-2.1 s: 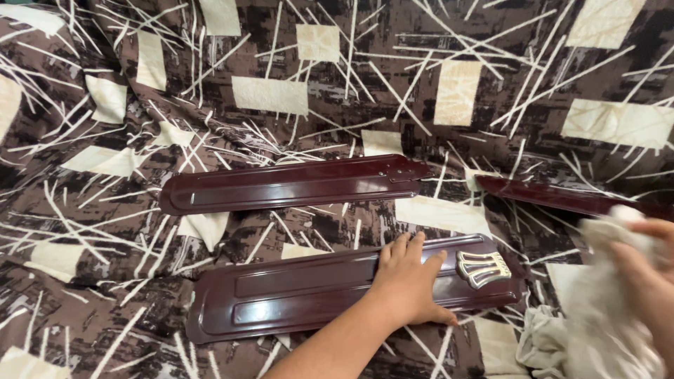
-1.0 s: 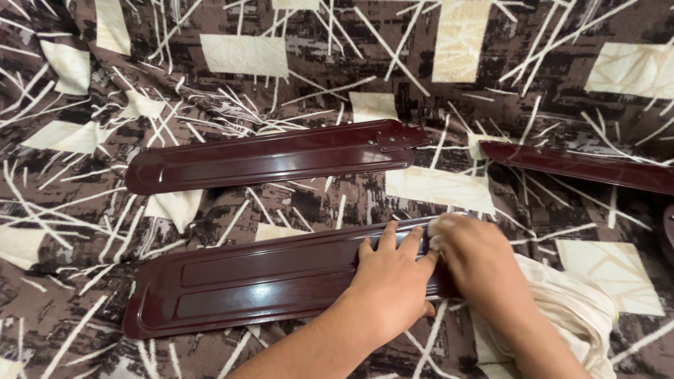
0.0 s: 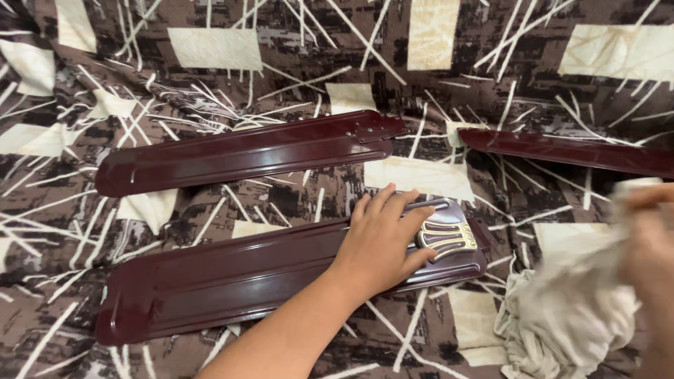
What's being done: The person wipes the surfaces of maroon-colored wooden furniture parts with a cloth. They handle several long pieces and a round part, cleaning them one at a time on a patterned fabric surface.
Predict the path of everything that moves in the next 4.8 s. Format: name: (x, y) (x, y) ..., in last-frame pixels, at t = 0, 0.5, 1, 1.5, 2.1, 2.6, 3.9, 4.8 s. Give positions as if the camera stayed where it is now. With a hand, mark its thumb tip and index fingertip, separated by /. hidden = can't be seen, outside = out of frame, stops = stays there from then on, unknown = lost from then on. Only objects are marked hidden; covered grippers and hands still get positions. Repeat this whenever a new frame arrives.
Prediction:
off-white cleaning cloth: (574, 300) (494, 314) (494, 310) (504, 305) (489, 313) (489, 309) (487, 317) (557, 304)
left hand: (436, 259)/(428, 211) (434, 267)/(421, 218) (423, 289)/(421, 252) (419, 295)/(419, 256) (416, 292)/(418, 254) (415, 293)/(417, 253) (412, 293)/(419, 253) (422, 278)/(428, 233)
right hand: (595, 225)/(601, 217) (458, 247)/(455, 242) (472, 245)/(468, 238) (491, 246)/(486, 229) (448, 252)/(452, 243) (461, 238)/(470, 232) (451, 250)/(454, 242) (439, 243)/(445, 233)

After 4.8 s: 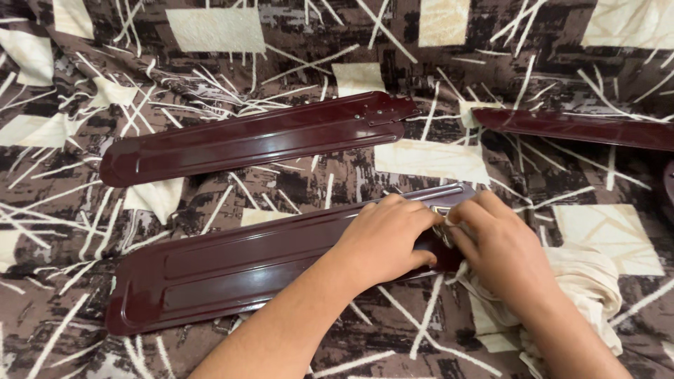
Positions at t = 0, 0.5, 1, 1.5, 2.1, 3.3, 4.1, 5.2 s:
off-white cleaning cloth: (579, 290) (524, 315) (517, 303) (529, 290) (568, 284) (581, 283) stops
left hand: (434, 265)/(439, 218) (434, 271)/(441, 229) (432, 283)/(444, 233) (430, 282)/(445, 229) (433, 279)/(442, 234) (439, 279)/(446, 231) (437, 278)/(445, 227) (435, 295)/(452, 226)
right hand: (452, 228)/(457, 218) (470, 253)/(468, 245) (475, 237)/(491, 231) (511, 205)/(520, 197) (465, 230)/(438, 202) (483, 224)/(454, 200) (463, 238)/(466, 231) (468, 244)/(471, 237)

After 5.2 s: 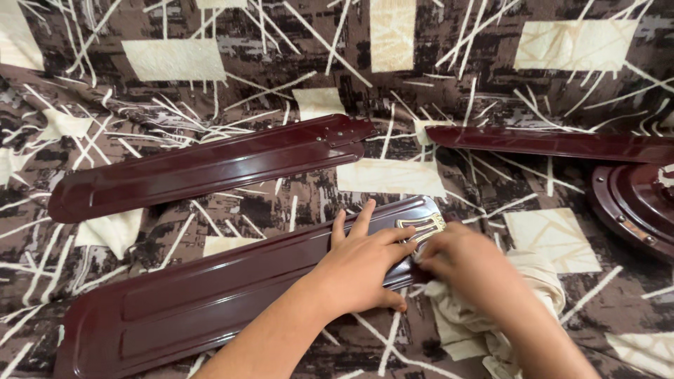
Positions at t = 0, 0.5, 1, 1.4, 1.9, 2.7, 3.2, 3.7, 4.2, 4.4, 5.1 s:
off-white cleaning cloth: (527, 286) (529, 293) (473, 311) (527, 293) (528, 294) (527, 293) (524, 293) (526, 290) (469, 309) (527, 290) (464, 314)
maroon fan blade with gold ornament: (253, 292) (258, 297) (259, 292) (263, 294) stops
right hand: (428, 260)/(431, 252) (429, 257)/(434, 250) (438, 253)/(445, 251) (424, 259)/(433, 253) (423, 261)/(435, 254) (424, 260)/(428, 252) (420, 261)/(428, 257) (427, 252)/(437, 248) (434, 248)/(445, 249) (431, 248)/(438, 244) (432, 244)/(434, 237)

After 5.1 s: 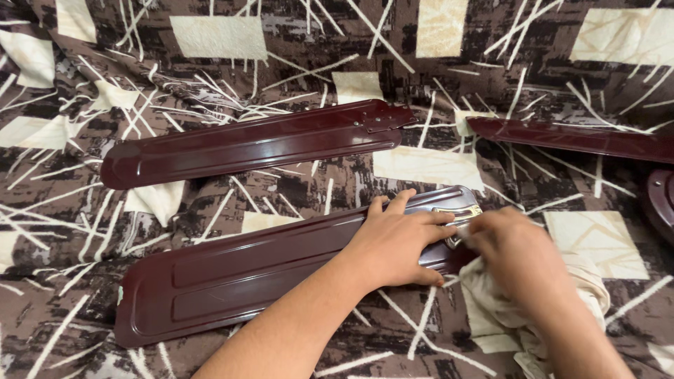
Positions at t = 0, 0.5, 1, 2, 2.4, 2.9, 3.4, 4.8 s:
off-white cleaning cloth: (503, 311) (508, 312) (505, 306) (577, 293) (515, 307) (579, 296) (581, 295) (570, 295)
left hand: (441, 290)/(453, 229) (441, 290)/(454, 229) (444, 290)/(450, 217) (446, 291)/(459, 211) (444, 294)/(460, 232) (443, 295)/(460, 243) (444, 291)/(458, 243) (444, 289)/(454, 241)
right hand: (475, 236)/(477, 230) (473, 246)/(473, 241) (469, 237)/(471, 232) (464, 246)/(465, 240) (501, 246)/(503, 244) (486, 230)/(469, 207) (484, 236)/(463, 210) (483, 237)/(457, 207)

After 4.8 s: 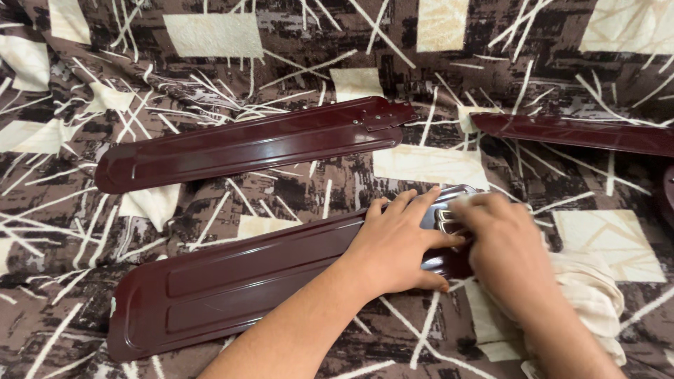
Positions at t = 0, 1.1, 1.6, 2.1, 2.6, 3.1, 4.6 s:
off-white cleaning cloth: (579, 300) (570, 299) (580, 301) (587, 294) (586, 295) (589, 298) (528, 289)
left hand: (446, 294)/(456, 243) (444, 292)/(447, 203) (445, 292)/(447, 206) (443, 290)/(451, 206) (445, 291)/(451, 206) (445, 294)/(451, 207) (441, 293)/(445, 207)
right hand: (487, 238)/(458, 208) (455, 256)/(445, 221) (454, 262)/(449, 214) (470, 267)/(444, 222) (490, 289)/(455, 241) (468, 236)/(462, 225) (513, 218)/(505, 206)

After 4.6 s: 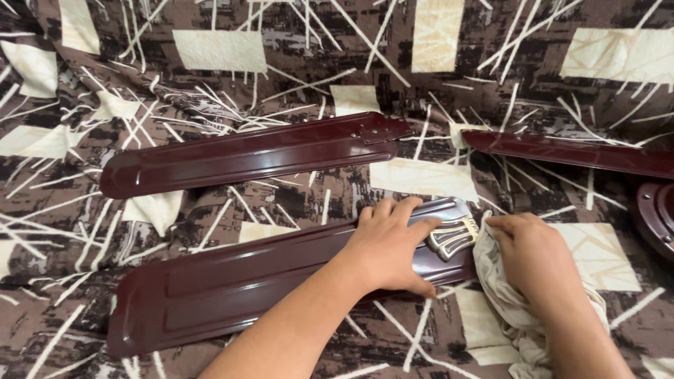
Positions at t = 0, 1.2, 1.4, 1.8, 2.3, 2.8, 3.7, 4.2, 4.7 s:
off-white cleaning cloth: (511, 300) (547, 306) (551, 304) (557, 305) (558, 308) (500, 317) (562, 305) (555, 307) (556, 305)
maroon fan blade with gold ornament: (295, 278) (260, 282) (255, 284) (260, 284) stops
left hand: (428, 301)/(434, 220) (419, 268)/(411, 234) (420, 269)/(415, 234) (423, 270)/(417, 234) (425, 269)/(418, 232) (433, 272)/(418, 233) (426, 272)/(428, 227) stops
right hand: (497, 232)/(490, 221) (445, 243)/(435, 228) (445, 246)/(434, 235) (443, 242)/(439, 230) (455, 240)/(450, 233) (470, 240)/(463, 229) (458, 235)/(453, 227) (453, 230)/(453, 226) (455, 237)/(454, 233)

